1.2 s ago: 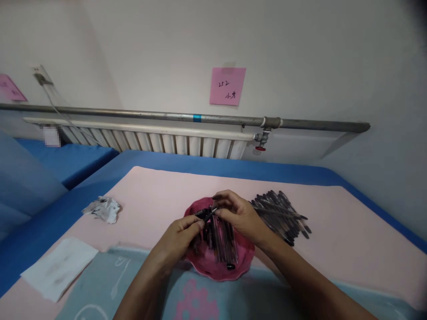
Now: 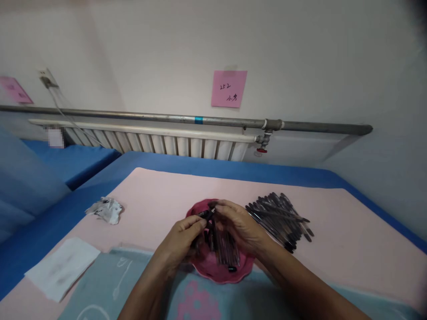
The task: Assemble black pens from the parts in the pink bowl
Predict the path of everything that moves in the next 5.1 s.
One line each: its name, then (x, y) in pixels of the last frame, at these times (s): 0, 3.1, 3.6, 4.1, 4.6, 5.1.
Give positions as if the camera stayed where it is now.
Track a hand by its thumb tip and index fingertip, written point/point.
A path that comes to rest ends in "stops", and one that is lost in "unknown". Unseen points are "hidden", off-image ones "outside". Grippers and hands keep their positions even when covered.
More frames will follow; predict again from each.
black pen with clear barrel: (202, 221) (205, 219) (246, 195) hidden hidden hidden
left hand: (209, 217)/(202, 230) (203, 213)/(201, 231) (197, 209)/(205, 220) (201, 212)/(202, 226) (203, 214)/(204, 226) (205, 216)/(206, 224)
right hand: (214, 208)/(213, 208) (212, 214)/(213, 205) (249, 184)/(244, 177) (271, 205)/(265, 202) (273, 209)/(270, 202) (282, 216)/(277, 212)

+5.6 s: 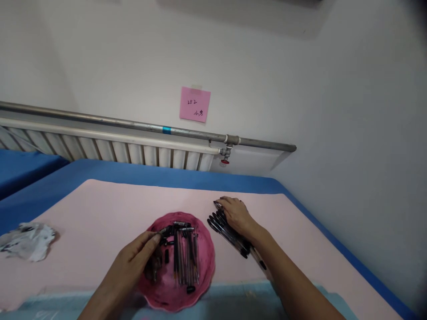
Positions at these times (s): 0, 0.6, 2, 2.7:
left hand: (162, 235)/(165, 236) (162, 235)/(165, 235) (137, 223)/(136, 232) (141, 225)/(137, 237)
right hand: (223, 206)/(215, 201) (251, 231)/(245, 227) (178, 233)/(175, 240) (178, 247)/(179, 247)

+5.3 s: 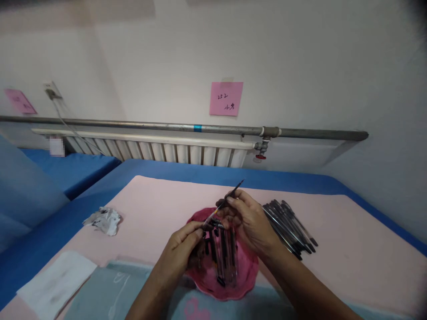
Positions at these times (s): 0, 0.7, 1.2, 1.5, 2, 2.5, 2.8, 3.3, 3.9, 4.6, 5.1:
black pen barrel with refill: (222, 204) (176, 224) (172, 224) (175, 220) (179, 220) stops
small black pen end plug: (221, 282) (221, 282) (221, 282) (216, 280) (208, 277) (194, 241) (189, 236) (184, 234) (184, 233) hidden hidden
left hand: (203, 229)/(209, 228) (179, 211)/(183, 211) (172, 212)/(179, 209) (177, 213)/(179, 210) (179, 212)/(176, 210) (184, 213)/(180, 212) (182, 212)/(178, 211) (181, 210)/(175, 211) (180, 211)/(175, 212) (181, 211)/(177, 212) (183, 213)/(178, 214)
right hand: (227, 198)/(228, 199) (216, 214)/(212, 216) (214, 238)/(211, 242) (224, 275)/(222, 279) (229, 284)/(220, 291) (207, 242)/(201, 236) (204, 239)/(197, 235) (201, 232)/(197, 234) (201, 234)/(194, 231) (200, 235)/(193, 230) (201, 238)/(193, 233)

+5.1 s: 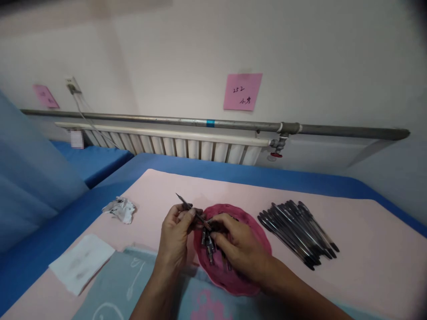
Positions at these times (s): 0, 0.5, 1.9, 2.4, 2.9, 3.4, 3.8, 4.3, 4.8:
black pen barrel with refill: (194, 212) (184, 215) (186, 220) stops
left hand: (199, 207)/(193, 208) (187, 204)/(185, 202) (189, 202)/(192, 204) (190, 203)/(190, 207) (190, 203)/(190, 206) (190, 203)/(190, 208) (191, 205)/(192, 210) (189, 202)/(191, 205) (189, 201)/(188, 201)
right hand: (216, 233)/(208, 227) (242, 200)/(238, 199) (231, 214)/(223, 215) (224, 234)/(214, 238) (243, 206)/(235, 207) (245, 220)/(240, 226) (234, 226)/(229, 229) (242, 209)/(238, 214) (245, 206)/(238, 208)

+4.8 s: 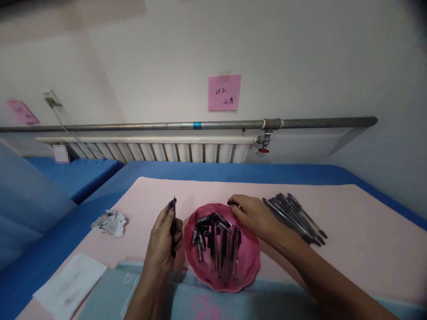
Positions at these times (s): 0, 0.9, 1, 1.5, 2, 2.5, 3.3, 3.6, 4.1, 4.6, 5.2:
black pen barrel with refill: (173, 228) (177, 225) (177, 225) (177, 225) (178, 227) (177, 228) (177, 231) (181, 231) (182, 231) (197, 235) (196, 233)
black pen tip cone: hidden hidden hidden hidden hidden hidden hidden hidden hidden (210, 201) (205, 215)
left hand: (177, 207)/(178, 206) (182, 208)/(182, 205) (182, 209)/(182, 205) (182, 209)/(182, 209) (183, 209)/(183, 214) (179, 209)/(183, 213) (180, 209)/(186, 216) (184, 212)/(190, 216) (186, 213)/(187, 224) (202, 221)/(204, 226) (207, 223)/(207, 218)
right hand: (235, 205)/(229, 207) (220, 228)/(212, 231) (220, 228)/(205, 223) (218, 229)/(207, 227) (206, 225)/(202, 226) (215, 217)/(209, 218) (212, 224)/(211, 229) (212, 226)/(208, 230) (213, 222)/(207, 225) (212, 199)/(213, 195) (208, 210)/(207, 201)

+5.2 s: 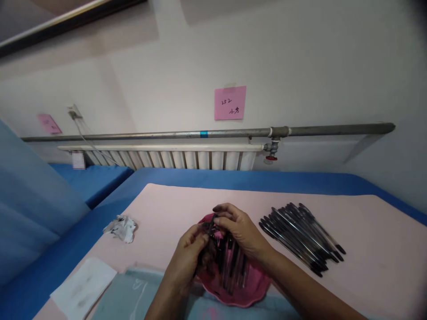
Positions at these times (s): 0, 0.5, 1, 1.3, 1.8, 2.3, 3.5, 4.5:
black pen barrel with refill: (204, 242) (203, 244) (189, 240) (191, 240) (191, 239) (191, 239) (206, 245) (211, 244)
black pen tip cone: (212, 224) (210, 226) (194, 215) (197, 217) (196, 217) (196, 217) hidden hidden
left hand: (214, 232)/(214, 227) (212, 231)/(212, 222) (193, 220)/(193, 228) (196, 220)/(194, 229) (196, 219)/(194, 229) (197, 219)/(195, 228) (211, 229)/(210, 235) (214, 227)/(215, 232)
right hand: (215, 219)/(214, 210) (211, 228)/(209, 216) (225, 220)/(223, 221) (219, 237)/(215, 241) (219, 239)/(216, 243) (217, 231)/(211, 234) (216, 222)/(214, 221) (214, 221)/(213, 221)

